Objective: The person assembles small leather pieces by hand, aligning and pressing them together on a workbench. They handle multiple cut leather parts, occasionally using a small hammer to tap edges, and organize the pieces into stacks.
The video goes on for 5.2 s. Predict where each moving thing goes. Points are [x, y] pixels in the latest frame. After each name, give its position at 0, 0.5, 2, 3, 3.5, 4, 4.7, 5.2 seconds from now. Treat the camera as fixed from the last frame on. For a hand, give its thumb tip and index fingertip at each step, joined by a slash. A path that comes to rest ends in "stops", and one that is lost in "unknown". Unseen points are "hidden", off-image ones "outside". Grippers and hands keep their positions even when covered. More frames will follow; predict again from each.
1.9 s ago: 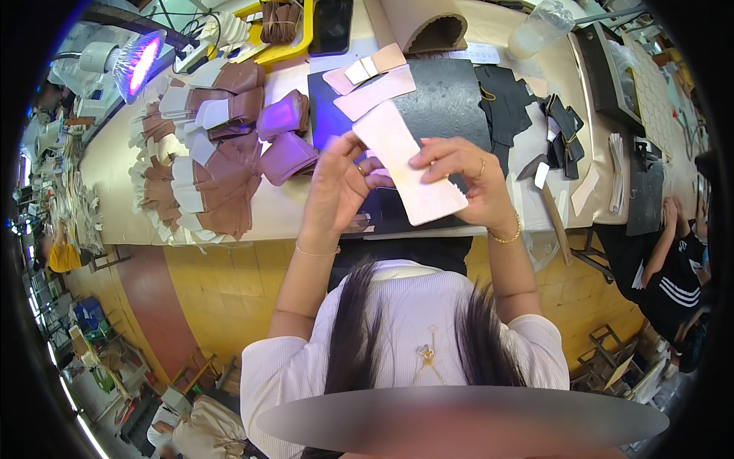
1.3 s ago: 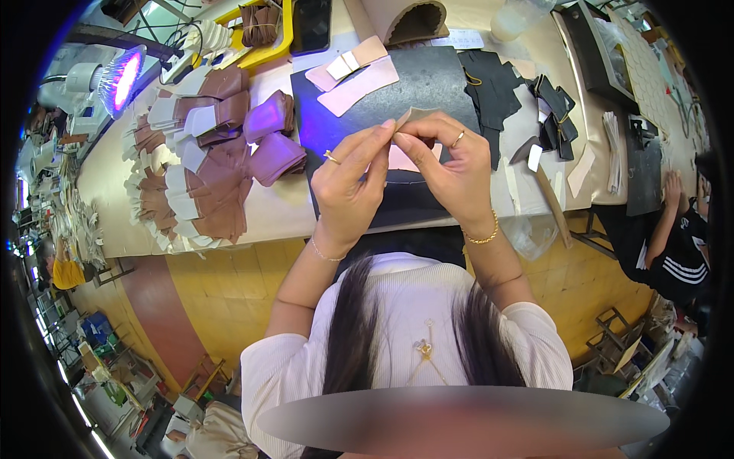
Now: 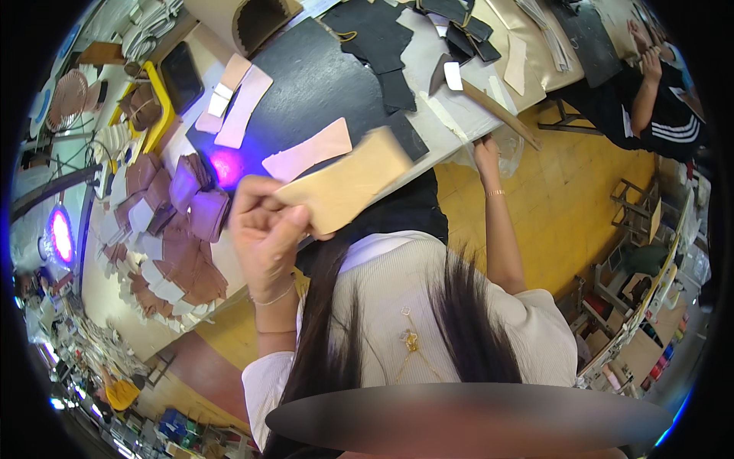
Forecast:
black leather piece: hidden hidden hidden [357, 43] [164, 231] [304, 212] [307, 194] [308, 192]
left hand: [299, 209]/[280, 184] [314, 208]/[315, 199] [305, 171]/[292, 156] [285, 180]/[272, 170] [301, 178]/[326, 162] [311, 214]/[314, 222] [310, 200]/[311, 213] [311, 199]/[312, 215]
right hand: [472, 134]/[475, 126] [469, 129]/[474, 117] [349, 40]/[373, 34] [360, 17]/[377, 6] [340, 160]/[309, 120] [384, 179]/[392, 183] [377, 165]/[390, 172] [377, 165]/[390, 172]

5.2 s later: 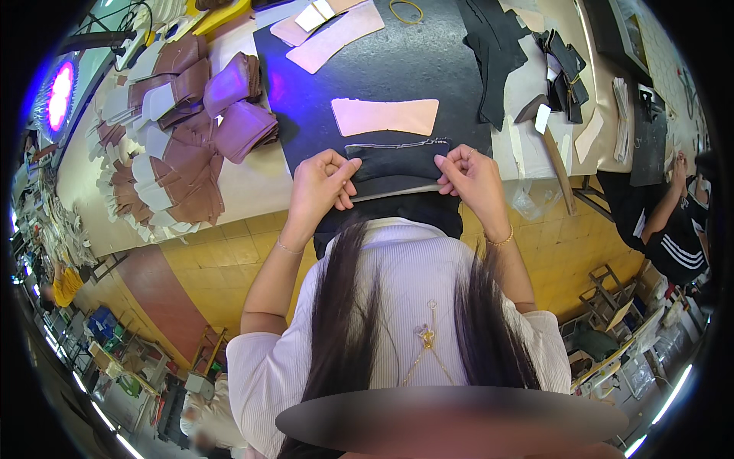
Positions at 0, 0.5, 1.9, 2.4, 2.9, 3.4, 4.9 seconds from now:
black leather piece: [397, 161] [398, 160] [411, 154] [397, 158] stops
black leather piece: hidden hidden [531, 102] [509, 107] [595, 78] [494, 105] [381, 111]
left hand: [357, 159]/[349, 174] [357, 163]/[341, 176] [385, 204]/[383, 161] [488, 165]/[512, 134] [495, 154]/[505, 121] [439, 81]/[431, 64] [346, 122]/[341, 139]
right hand: [437, 158]/[444, 169] [443, 156]/[460, 161] [527, 109]/[533, 103] [498, 113]/[498, 101] [591, 72]/[591, 64] [456, 80]/[462, 57] [435, 106]/[442, 112]

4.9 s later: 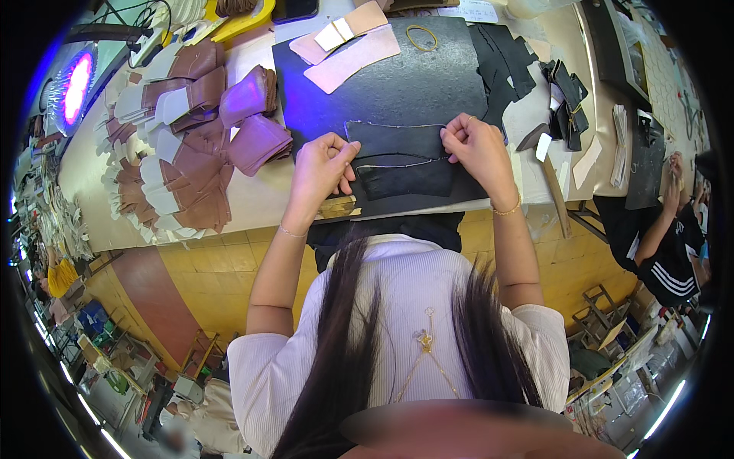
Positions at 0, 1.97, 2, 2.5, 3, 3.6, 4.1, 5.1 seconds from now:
pinkish tan leather piece: [352, 57] [352, 57] [352, 57] [352, 57] [373, 44] [393, 50] [423, 73] [414, 116]
black leather piece: [404, 180] [406, 174] [407, 174] [401, 143] stops
black leather piece: [397, 140] [411, 122] stops
translucent backing film: hidden hidden hidden hidden hidden hidden [426, 97] [471, 168]
left hand: [357, 143]/[350, 158] [387, 204]/[390, 162] [393, 211]/[396, 168] [392, 200]/[391, 162] [387, 59]/[375, 44] [385, 37]/[385, 35] [417, 72]/[414, 56] [407, 99]/[386, 47]
right hand: [442, 131]/[448, 137] [427, 184]/[430, 150] [436, 188]/[443, 155] [424, 201]/[426, 187] [412, 108]/[414, 89] [418, 60]/[429, 48] [428, 69]/[434, 64] [453, 93]/[438, 87]

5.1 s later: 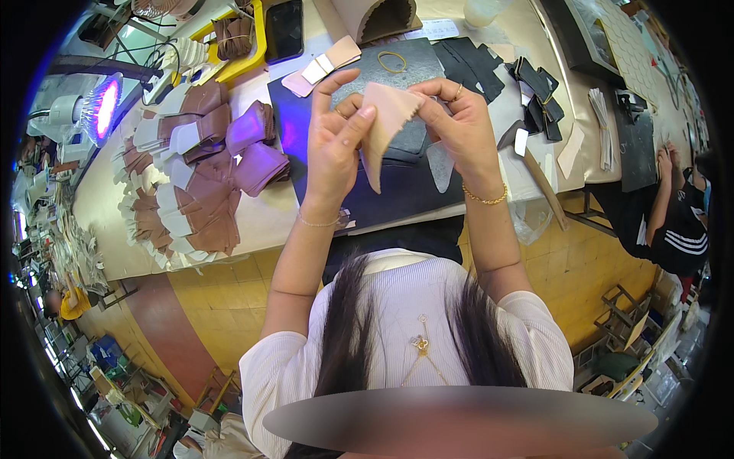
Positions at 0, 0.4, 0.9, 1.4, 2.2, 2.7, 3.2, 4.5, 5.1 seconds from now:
pinkish tan leather piece: [383, 124] [398, 149] [415, 199] [388, 196] [393, 196] [392, 187] [392, 187] hidden hidden
black leather piece: hidden hidden [461, 123] [461, 123] [470, 119] [419, 215] [399, 203] [395, 199] [385, 207]
translucent backing film: [439, 161] [428, 140] [534, 218] hidden hidden hidden hidden hidden hidden
left hand: [373, 110]/[354, 71] [380, 155]/[393, 132] [389, 202]/[384, 174] [363, 193]/[355, 188] [359, 198]/[350, 187] [385, 211]/[397, 192] [357, 201]/[357, 208] [357, 193]/[353, 205] [372, 233]/[372, 197]
right hand: [411, 98]/[400, 96] [436, 104]/[427, 109] [535, 214]/[540, 211] [504, 172]/[503, 164] [458, 145]/[466, 125] [441, 206]/[429, 195] [433, 198]/[439, 203] [427, 193]/[437, 200] [391, 235]/[387, 186]

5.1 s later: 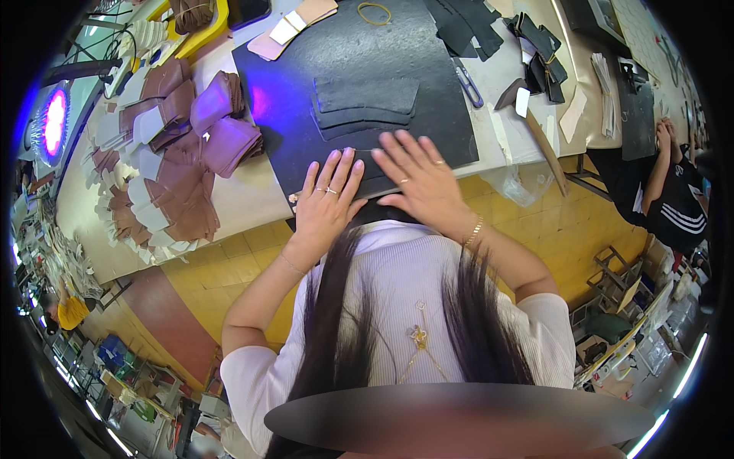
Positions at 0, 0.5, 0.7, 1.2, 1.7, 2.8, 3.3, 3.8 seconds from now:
black leather piece: [373, 172] [364, 163] [365, 160] [409, 152] hidden hidden hidden hidden
black leather piece: hidden hidden [475, 15] outside [502, 52] [396, 158] stops
left hand: [361, 201]/[358, 163] [407, 186]/[421, 160] [403, 187]/[418, 162] [417, 176]/[419, 164] [354, 178]/[346, 165] [355, 156]/[352, 168] stops
right hand: [382, 203]/[375, 151] [482, 48]/[486, 39] [460, 18]/[467, 16] [488, 4]/[492, 6] [515, 55]/[508, 41] [436, 144]/[448, 152] stops

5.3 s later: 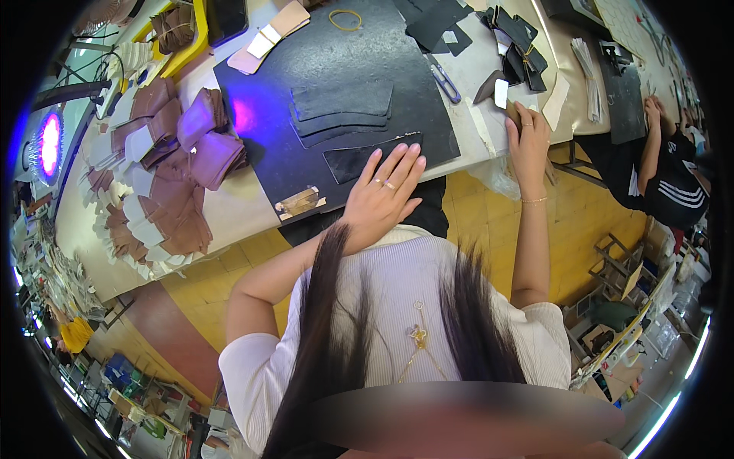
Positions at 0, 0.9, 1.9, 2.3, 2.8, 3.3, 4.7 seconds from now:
black leather piece: [361, 160] [382, 148] [372, 155] [370, 152] [370, 152] [369, 148] [363, 158]
small wooden-handled hammer: [516, 120] [484, 163] [417, 184] [378, 184] [350, 182] [343, 168] [431, 153]
left hand: [413, 204]/[419, 162] [377, 193]/[376, 161] [339, 188]/[335, 166] [312, 178]/[312, 163] [322, 198]/[317, 196] [349, 204]/[342, 183] [347, 198]/[348, 178]
right hand: [509, 121]/[519, 103] [474, 174]/[482, 142] [429, 192]/[414, 168] [403, 189]/[374, 176] [381, 180]/[344, 169] [367, 168]/[330, 150] [437, 163]/[421, 133]

